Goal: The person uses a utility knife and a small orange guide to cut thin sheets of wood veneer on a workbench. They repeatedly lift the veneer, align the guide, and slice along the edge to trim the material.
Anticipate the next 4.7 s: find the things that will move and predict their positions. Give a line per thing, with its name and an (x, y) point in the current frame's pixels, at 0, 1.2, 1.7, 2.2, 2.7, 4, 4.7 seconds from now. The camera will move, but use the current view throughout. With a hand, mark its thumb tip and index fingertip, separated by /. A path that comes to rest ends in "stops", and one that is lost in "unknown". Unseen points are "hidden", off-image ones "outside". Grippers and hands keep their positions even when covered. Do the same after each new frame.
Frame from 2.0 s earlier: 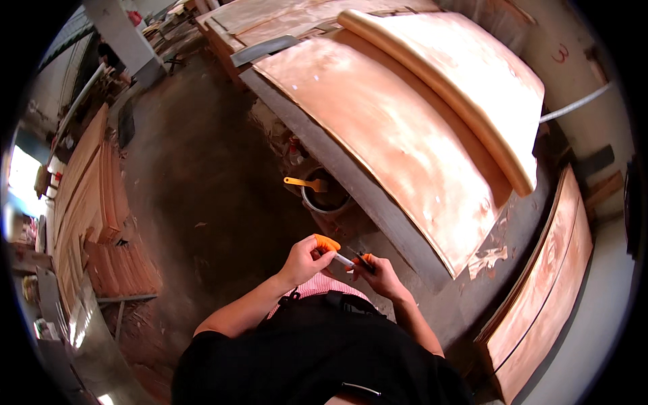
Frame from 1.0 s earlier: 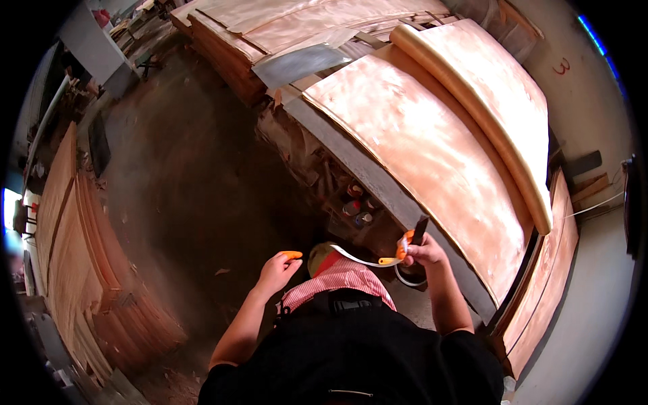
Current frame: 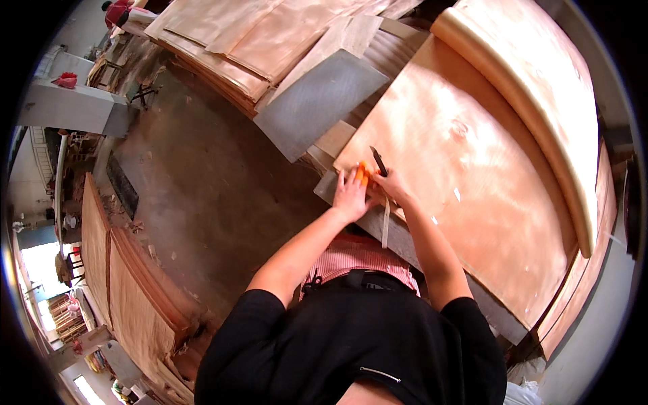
black utility knife: (384, 171) (461, 159) (486, 238) (476, 222) (470, 231) (480, 309) (457, 241)
white tape strip: (386, 208) (434, 170) (460, 234) (447, 210) (448, 231) (465, 308) (448, 275)
thin wood veneer sheet: (537, 101) (537, 101) (521, 89) (518, 93) (517, 106) (477, 183) (484, 199)
left hand: (376, 199)/(365, 169) (389, 158)/(388, 134) (467, 57)/(471, 32) (456, 34)/(450, 15) (414, 21)/(420, 36) (439, 182)/(434, 170) (418, 247)/(426, 221)
right hand: (373, 176)/(374, 181) (451, 153)/(446, 158) (483, 233)/(478, 235) (471, 219)/(465, 218) (465, 226)/(460, 225) (469, 308)/(460, 304) (447, 240)/(444, 241)

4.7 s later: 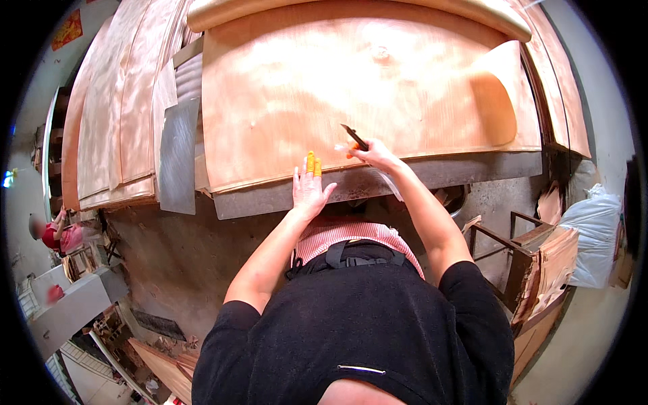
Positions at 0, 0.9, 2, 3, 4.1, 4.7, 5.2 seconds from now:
black utility knife: (362, 145) (370, 136) (369, 87) (403, 178) (502, 255) (469, 152) (424, 137)
white tape strip: (386, 179) (380, 164) (364, 111) (386, 180) (491, 255) (473, 171) (435, 156)
yellow-handled brush: (424, 216) (424, 216) (424, 216) hidden (431, 214) (436, 208) (436, 208)
left hand: (334, 183)/(317, 159) (350, 188)/(339, 158) (346, 134)/(327, 107) (306, 208)/(290, 188) (422, 232)/(417, 221) (420, 145)/(396, 131) (417, 158)/(409, 143)
right hand: (350, 154)/(352, 157) (368, 143)/(370, 143) (362, 92)/(366, 93) (391, 184)/(388, 186) (492, 255)/(488, 253) (463, 162)/(459, 165) (420, 145)/(421, 148)

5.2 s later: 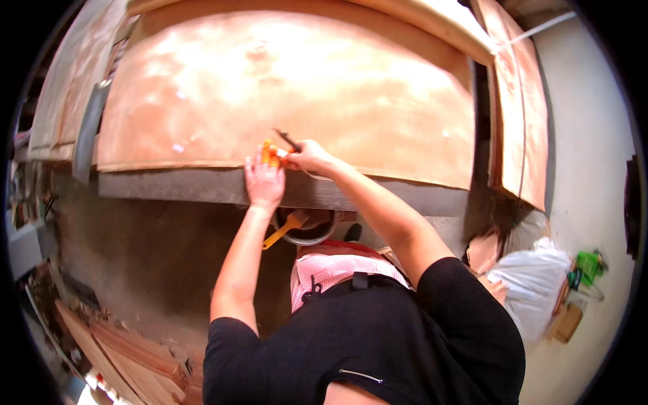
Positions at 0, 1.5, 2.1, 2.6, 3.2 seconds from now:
black utility knife: (294, 146) (486, 183) (484, 162) (482, 164) (494, 166)
white tape strip: (304, 170) (478, 176) (476, 155) (475, 157) (487, 159)
thin wood veneer sheet: (415, 15) (485, 10) (468, 6) (496, 34) (470, 74)
left hand: (280, 168)/(272, 150) (454, 49)/(445, 27) (444, 28)/(431, 13) (472, 29)/(457, 24) (450, 145)/(437, 123)
right hand: (285, 154)/(289, 158) (482, 179)/(477, 181) (480, 158)/(476, 161) (479, 160)/(474, 162) (491, 162)/(486, 164)

